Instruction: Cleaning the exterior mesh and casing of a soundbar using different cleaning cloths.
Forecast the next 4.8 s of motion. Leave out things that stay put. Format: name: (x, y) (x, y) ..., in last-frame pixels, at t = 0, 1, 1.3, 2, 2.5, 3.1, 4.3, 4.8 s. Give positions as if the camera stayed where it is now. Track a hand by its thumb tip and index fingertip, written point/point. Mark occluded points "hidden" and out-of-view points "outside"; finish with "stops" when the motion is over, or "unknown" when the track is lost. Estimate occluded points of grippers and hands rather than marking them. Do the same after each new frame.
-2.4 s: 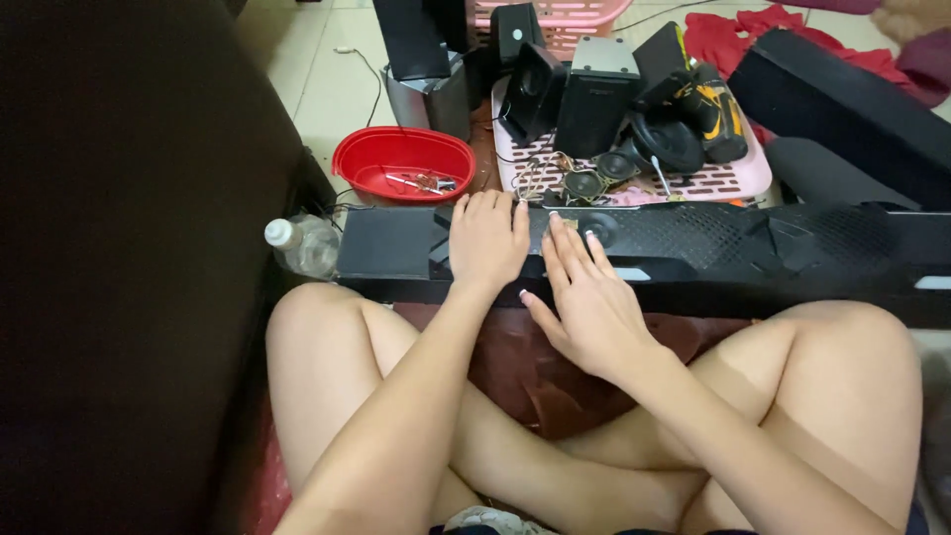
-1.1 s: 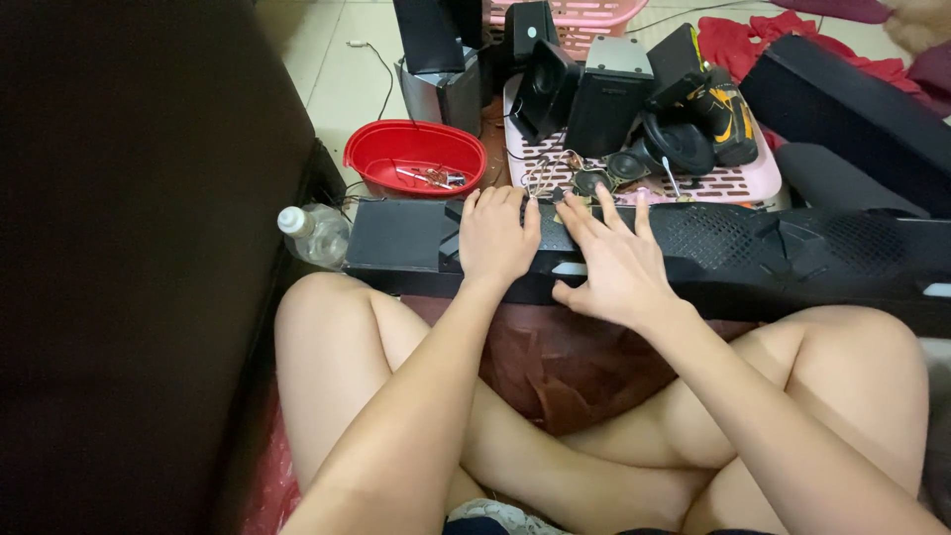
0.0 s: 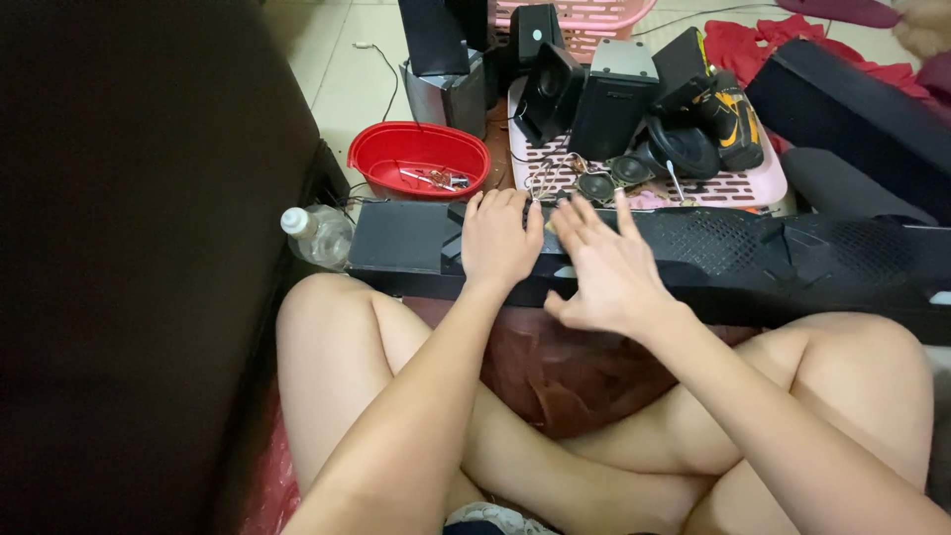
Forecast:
small yellowish cleaning cloth: (554, 224) (550, 235) (555, 242) (555, 248) (554, 264) (597, 258) (616, 244) (629, 236)
right hand: (550, 297)/(555, 213) (545, 314)/(554, 223) (544, 316)/(555, 229) (548, 313)/(554, 234) (545, 315)/(554, 248) (578, 312)/(600, 245) (605, 252)/(607, 247) (618, 246)/(624, 243)

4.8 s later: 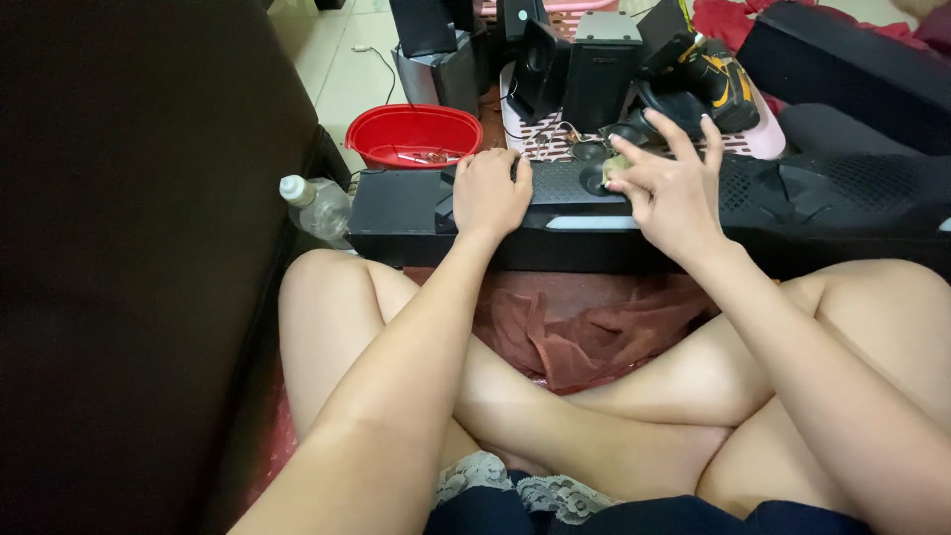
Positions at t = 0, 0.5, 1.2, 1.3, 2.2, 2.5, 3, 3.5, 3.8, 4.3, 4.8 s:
small yellowish cleaning cloth: (615, 169) (593, 180) (561, 176) (551, 188) (652, 187) (666, 181) (684, 186) (697, 180) (697, 181) (690, 182) (678, 186)
right hand: (604, 180)/(611, 177) (585, 190)/(586, 190) (561, 181)/(560, 175) (554, 195)/(550, 190) (650, 197)/(655, 179) (665, 190)/(669, 174) (700, 203)/(688, 187) (708, 193)/(698, 184) (697, 193)/(701, 179) (687, 193)/(690, 181) (674, 199)/(679, 184)

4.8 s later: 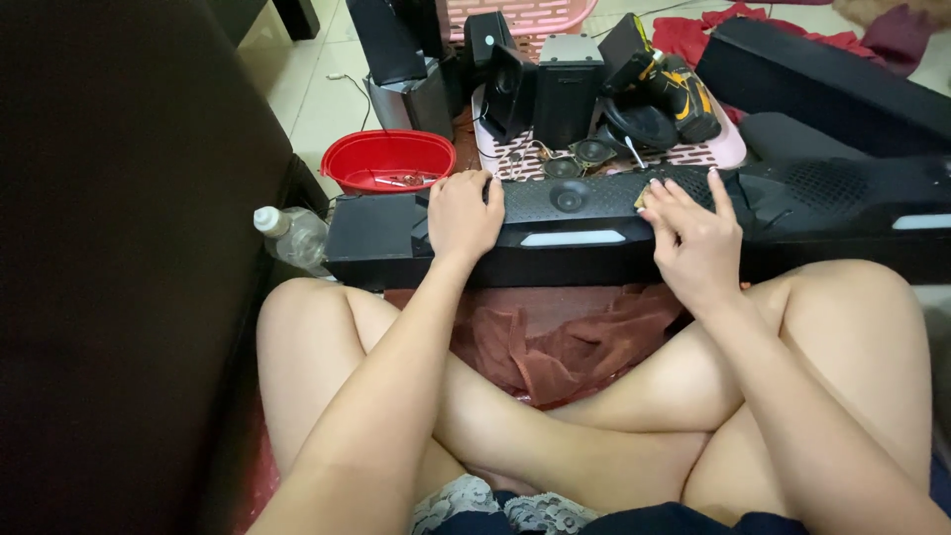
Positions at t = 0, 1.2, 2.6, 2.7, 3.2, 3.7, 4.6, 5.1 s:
small yellowish cleaning cloth: (643, 198) (662, 196) hidden hidden (671, 182) (688, 177) (715, 169) (701, 173)
right hand: (640, 210)/(644, 195) (664, 200)/(664, 194) (659, 167)/(657, 166) (630, 174)/(625, 171) (681, 191)/(676, 178) (718, 187)/(728, 186) (729, 178)/(724, 162) (720, 180)/(715, 165)

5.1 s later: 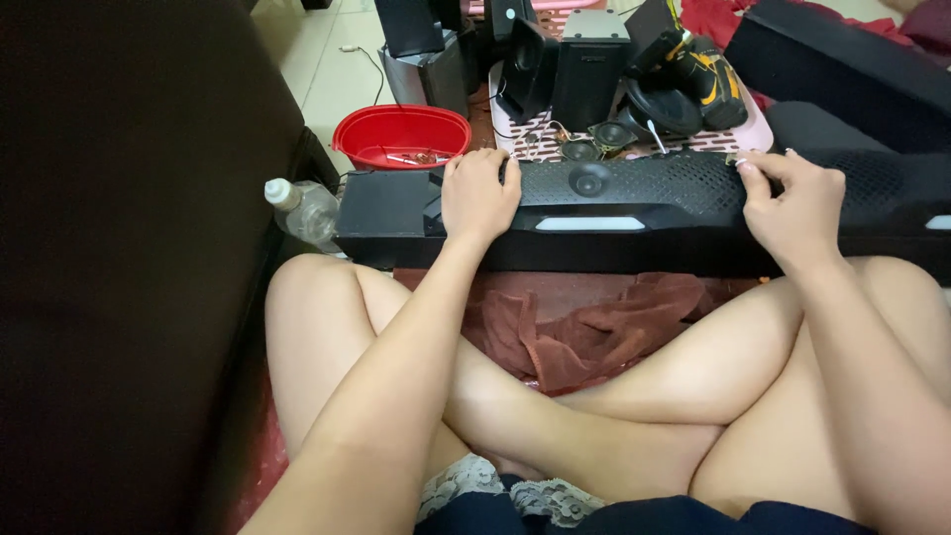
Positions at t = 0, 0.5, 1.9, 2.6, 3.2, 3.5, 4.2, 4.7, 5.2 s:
small yellowish cleaning cloth: (734, 159) (735, 153) (596, 166) (610, 171) (599, 174) (592, 178) (613, 172) (617, 164) (624, 170)
right hand: (754, 168)/(749, 152) (750, 158)/(749, 149) (608, 172)/(601, 166) (623, 180)/(618, 173) (608, 183)/(603, 179) (599, 187)/(592, 184) (617, 184)/(618, 176) (620, 177)/(622, 171) (627, 180)/(628, 175)

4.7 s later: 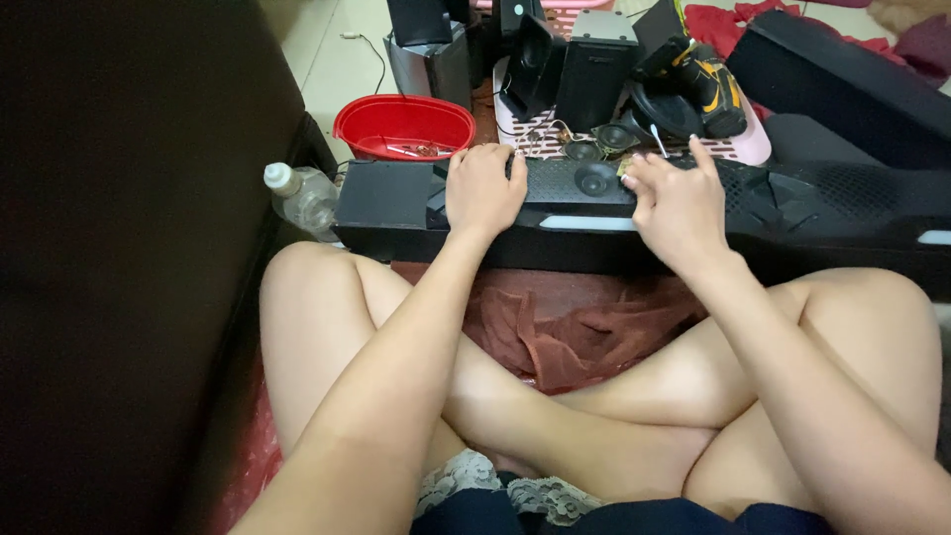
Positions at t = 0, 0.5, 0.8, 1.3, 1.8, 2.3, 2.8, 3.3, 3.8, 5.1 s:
small yellowish cleaning cloth: (626, 165) (633, 171) (637, 169) (645, 167) (652, 166) (673, 160) (608, 167) (586, 177) (584, 183) (548, 190)
right hand: (628, 178)/(630, 172) (636, 181)/(636, 176) (642, 175)/(641, 172) (646, 177)/(649, 172) (654, 174)/(657, 169) (676, 167)/(679, 167) (610, 177)/(611, 173) (586, 189)/(588, 180) (584, 193)/(585, 184) (553, 199)/(550, 188)

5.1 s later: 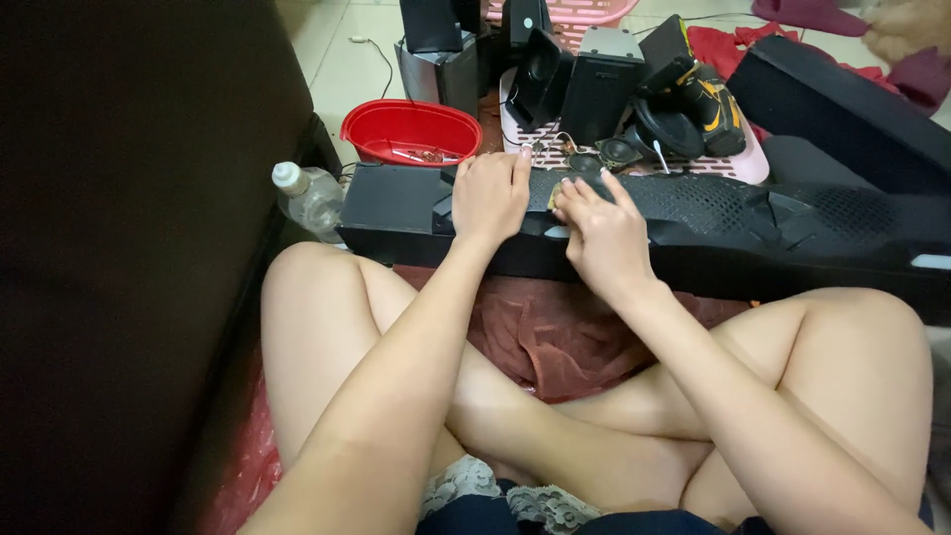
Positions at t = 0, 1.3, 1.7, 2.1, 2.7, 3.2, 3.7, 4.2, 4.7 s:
small yellowish cleaning cloth: (556, 199) (518, 205) (546, 198) (769, 203) (744, 210) (730, 209) (833, 213) (800, 208) (798, 188)
left hand: (526, 150)/(525, 166) (512, 143)/(494, 120) (520, 155)/(504, 144) (528, 154)/(514, 167) stops
right hand: (561, 208)/(557, 197) (539, 222)/(524, 210) (567, 217)/(547, 195) (792, 225)/(772, 205) (762, 234)/(747, 210) (751, 230)/(736, 207) (855, 244)/(839, 222) (814, 219)/(813, 198) (804, 206)/(805, 185)

